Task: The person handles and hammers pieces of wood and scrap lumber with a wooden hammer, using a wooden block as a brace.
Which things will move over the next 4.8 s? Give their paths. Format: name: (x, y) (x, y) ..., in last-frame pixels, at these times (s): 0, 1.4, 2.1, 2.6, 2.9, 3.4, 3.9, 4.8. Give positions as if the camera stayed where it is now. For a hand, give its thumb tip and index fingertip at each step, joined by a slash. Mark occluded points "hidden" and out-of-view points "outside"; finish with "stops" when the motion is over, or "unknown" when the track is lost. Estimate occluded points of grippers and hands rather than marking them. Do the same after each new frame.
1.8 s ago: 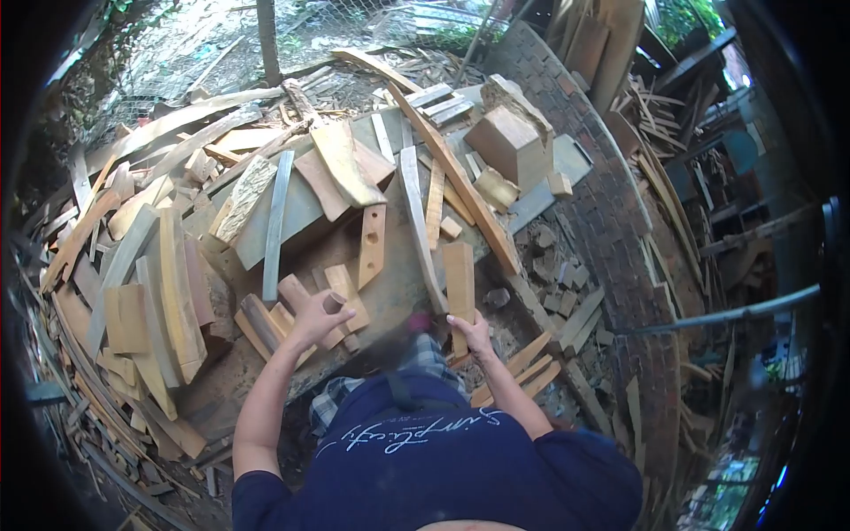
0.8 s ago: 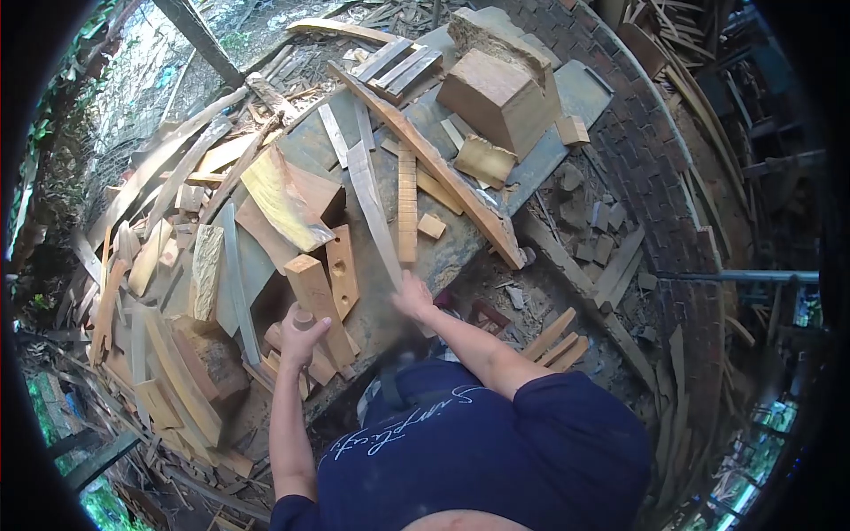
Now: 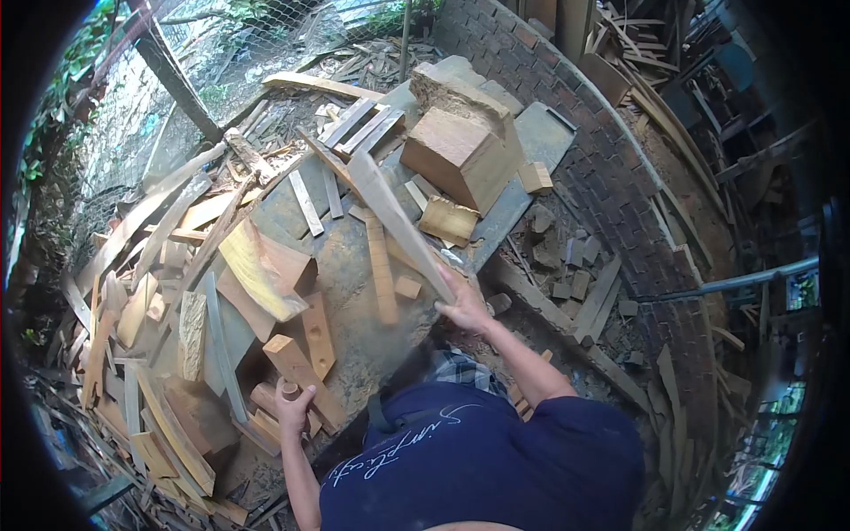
thick tapered wooden block mallet: (303, 378) (343, 370) (338, 389) (335, 404) (330, 370) (291, 324) (343, 324) (375, 333)
chisel with round wooden handle: (290, 389) (335, 383) (331, 401) (332, 417) (309, 406) (263, 380) (205, 390) hidden
pale wood piece with rough speckled edge: (191, 335) (191, 335) (191, 335) (191, 335) (191, 335) (191, 335) (188, 336) (200, 380)
curved whitish-grey slat: (398, 223) (465, 145) stops
long curved orange-brown plank: (343, 174) (396, 223) (387, 216) stops
flat tan strip with crosswise saw marks: (381, 265) (381, 265) (381, 265) (353, 283) (346, 291) stops
left hand: (313, 389)/(298, 376) (356, 383)/(335, 370) (350, 401)/(330, 388) (347, 416)/(329, 404) (339, 398)/(317, 379) (275, 376)/(259, 365) (201, 359)/(175, 359) (204, 399)/(219, 391)
right hand: (436, 306)/(440, 263) (447, 278)/(443, 249) (401, 268)/(407, 258) (360, 305)/(368, 280) (363, 375)/(353, 363) (328, 374)/(322, 352) (371, 348)/(365, 341) (409, 366)/(405, 343)

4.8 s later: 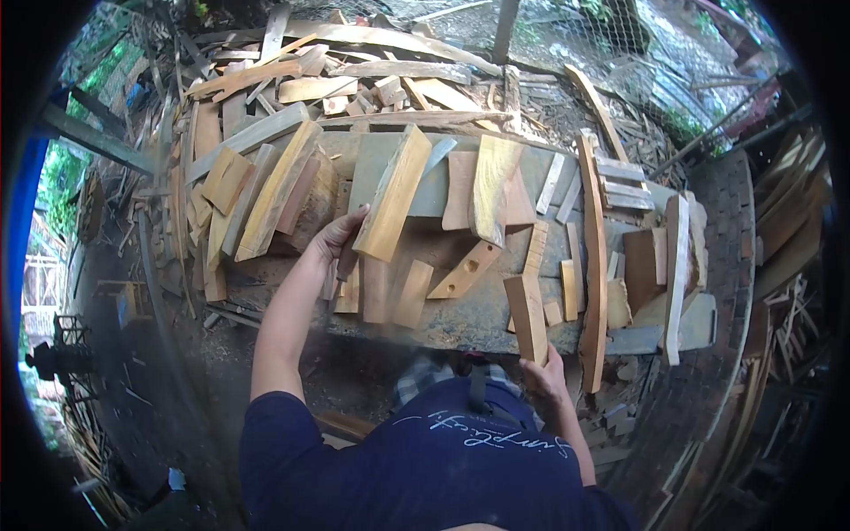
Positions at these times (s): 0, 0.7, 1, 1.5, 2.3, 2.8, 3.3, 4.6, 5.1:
thick tapered wooden block mallet: (527, 319) (563, 355) (581, 351) (591, 338) (524, 305) (488, 332) (481, 320) (496, 296) (534, 287)
chisel with round wooden handle: hidden hidden (540, 351) (544, 338) (472, 318) (472, 317) (472, 315) (478, 310) (475, 319)
pale wood piece with rough speckled edge: (393, 192) (497, 309) (514, 353) stops
left hand: (371, 206)/(385, 216) (474, 318)/(461, 306) (549, 350)/(540, 345) (558, 337)/(548, 332) (494, 314)/(485, 311) (490, 309)/(485, 302) (496, 314)/(486, 303) (498, 309)/(488, 303) (499, 321)/(490, 311)
right hand: (524, 364)/(533, 347) (558, 390)/(566, 379) (572, 379)/(578, 368) (581, 378)/(592, 359) (550, 349)/(559, 309) (530, 354)/(526, 320) (526, 347)/(523, 313) (534, 360)/(544, 319) (551, 349)/(565, 309)

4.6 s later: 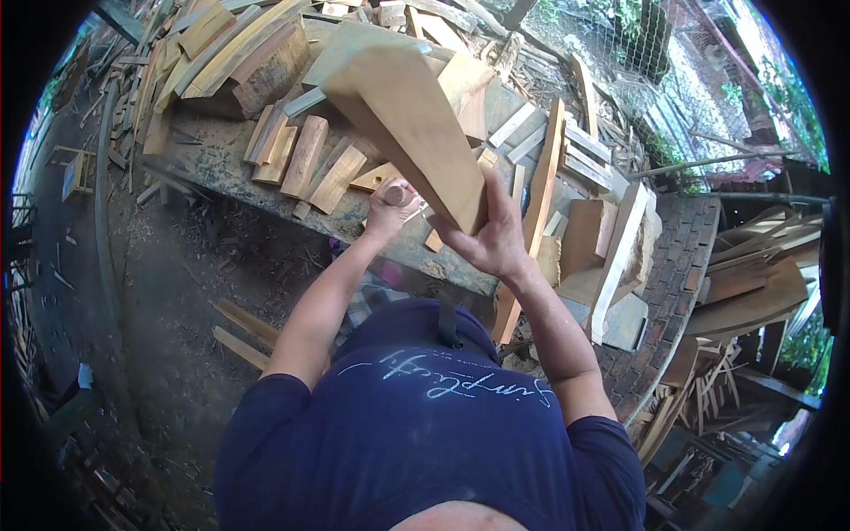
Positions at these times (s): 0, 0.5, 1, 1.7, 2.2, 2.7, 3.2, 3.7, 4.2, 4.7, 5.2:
thick tapered wooden block mallet: (413, 133) (457, 141) (466, 124) (442, 181) (487, 157) (461, 185) (483, 198) (540, 165) (466, 178) (477, 153) (495, 199)
chisel with round wooden handle: (397, 195) (390, 198) (410, 180) (401, 182) (404, 173) (424, 177) (417, 189) (437, 174) (436, 169) (435, 164) (417, 166)
pale wood piece with rough speckled edge: (417, 208) (417, 208) (417, 208) (417, 208) (417, 208) (417, 208) (417, 208) (417, 208) (417, 208) (426, 223) (435, 232)
left hand: (418, 200)/(409, 191) (415, 208)/(408, 194) (423, 193)/(419, 181) (419, 196)/(413, 182) (420, 188)/(415, 171) (441, 191)/(432, 178) (436, 200)/(433, 183) (449, 192)/(445, 174) (456, 188)/(452, 171) (450, 177)/(447, 163) (438, 181)/(433, 166)
right hand: (439, 222)/(461, 180) (462, 216)/(489, 183) (461, 223)/(498, 176) (453, 233)/(477, 207) (481, 223)/(510, 202) (473, 242)/(499, 217) (478, 251)/(505, 234) (500, 243)/(541, 214) (475, 228)/(501, 207) (477, 210)/(504, 194) (484, 245)/(506, 238)

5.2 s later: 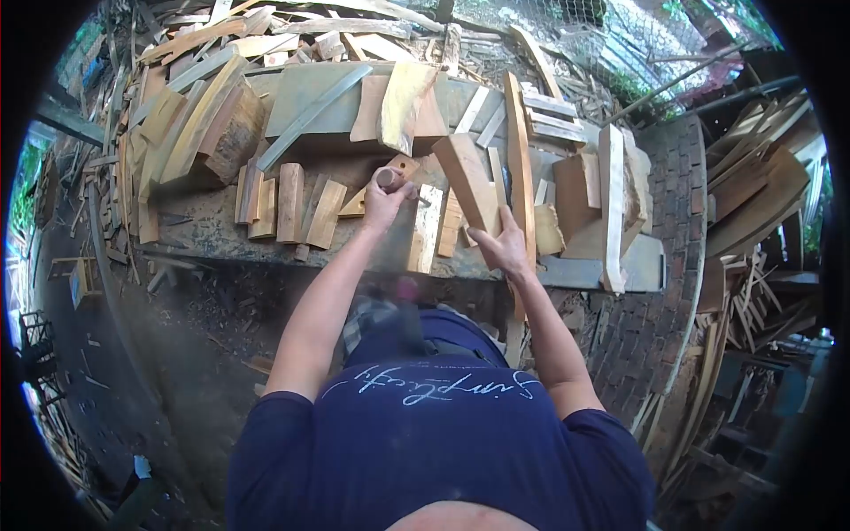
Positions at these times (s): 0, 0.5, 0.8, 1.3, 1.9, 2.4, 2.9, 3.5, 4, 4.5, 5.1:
thick tapered wooden block mallet: (469, 186) (499, 149) (458, 176) (468, 179) (466, 161) (499, 175) (519, 183) (508, 156) (532, 136) (502, 134) (512, 143)
chisel with round wooden handle: (389, 179) (413, 179) (414, 180) (417, 183) (413, 182) (427, 184) (440, 179) (445, 174) stops
left hand: (413, 186)/(403, 175) (436, 187)/(424, 175) (444, 190)/(432, 175) (438, 191)/(426, 178) (436, 190)/(426, 180) (451, 192)/(441, 183) (460, 186)/(451, 176) (465, 183)/(455, 173) (469, 185)/(460, 175) (466, 188)/(453, 175) (467, 180)/(460, 170)
right hand: (471, 231)/(491, 218) (499, 217)/(522, 193) (474, 226)/(491, 199) (476, 227)/(492, 207) (477, 225)/(497, 198) (495, 227)/(513, 215) (510, 232)/(529, 224) (503, 214)/(522, 197) (524, 213)/(545, 189) (509, 208)/(528, 184) (518, 215)/(535, 187)

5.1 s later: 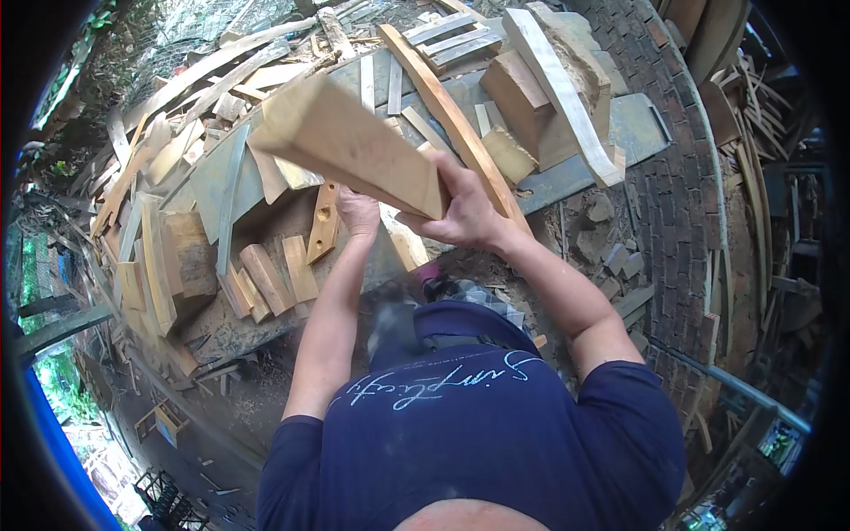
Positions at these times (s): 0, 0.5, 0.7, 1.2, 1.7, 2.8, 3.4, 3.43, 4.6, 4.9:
thick tapered wooden block mallet: (352, 143) (374, 175) (330, 124) (326, 162) (368, 190) (361, 203) (327, 138) (323, 128) (310, 129) (348, 188)
chisel with round wooden handle: (358, 185) (357, 182) (356, 181) hidden hidden hidden (367, 209) (365, 208) (338, 196) (339, 200)
left hand: (376, 177)/(364, 172) (378, 174)/(364, 170) (378, 176)/(360, 170) (371, 187)/(361, 185) (375, 187)/(364, 185) (371, 179)/(361, 173) (387, 203)/(374, 197) (385, 200)/(372, 195) (357, 187)/(344, 186) (359, 185)/(347, 178)
right hand: (408, 213)/(413, 166) (409, 203)/(414, 163) (386, 187)/(398, 146) (393, 206)/(396, 165) (416, 215)/(412, 182) (401, 218)/(405, 185) (379, 198)/(396, 158) (376, 197)/(394, 154) (377, 202)/(384, 140) (393, 215)/(394, 179)

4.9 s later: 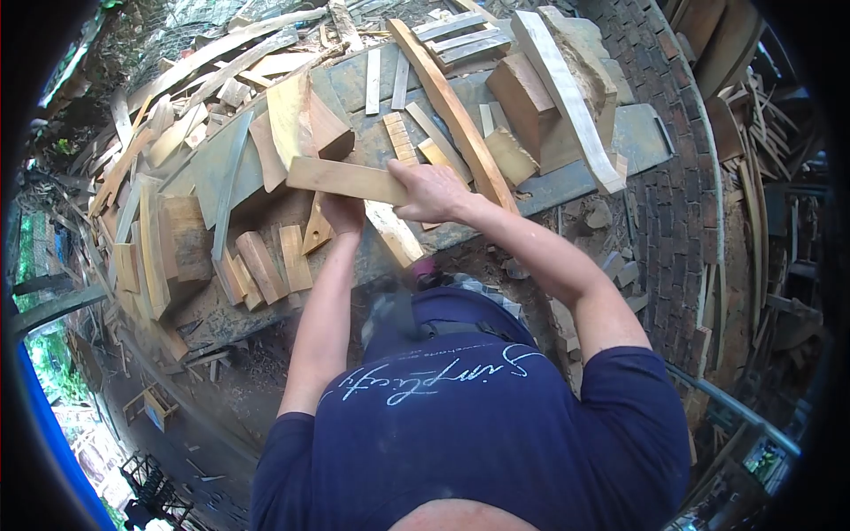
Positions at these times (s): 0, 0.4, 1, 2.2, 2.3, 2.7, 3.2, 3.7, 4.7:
thick tapered wooden block mallet: (348, 181) (330, 173) (314, 135) (481, 232) (477, 242) (458, 299) (453, 346) (455, 337) (468, 354)
chisel with round wooden handle: (338, 192) (338, 197) (339, 204) (365, 241) (368, 243) (391, 276) (380, 237) (387, 232) (392, 275)
pale wood piece with rough speckled edge: (393, 232) (393, 232) (393, 232) (393, 232) (393, 232) (393, 232) (380, 219) (359, 235) (337, 241)
left hand: (359, 179)/(347, 170) (357, 187)/(345, 178) (359, 195)/(348, 193) (383, 250)/(383, 235) (385, 252)/(386, 237) (396, 285)/(399, 275) (397, 252)/(404, 238) (390, 245)/(381, 231) (410, 284)/(397, 273)
right hand: (391, 210)/(394, 174) (379, 210)/(383, 170) (361, 207)/(375, 160) (476, 288)/(493, 266) (468, 296)/(487, 276) (428, 349)/(452, 335) (425, 378)/(446, 372) (425, 371)/(449, 363) (419, 376)/(461, 362)

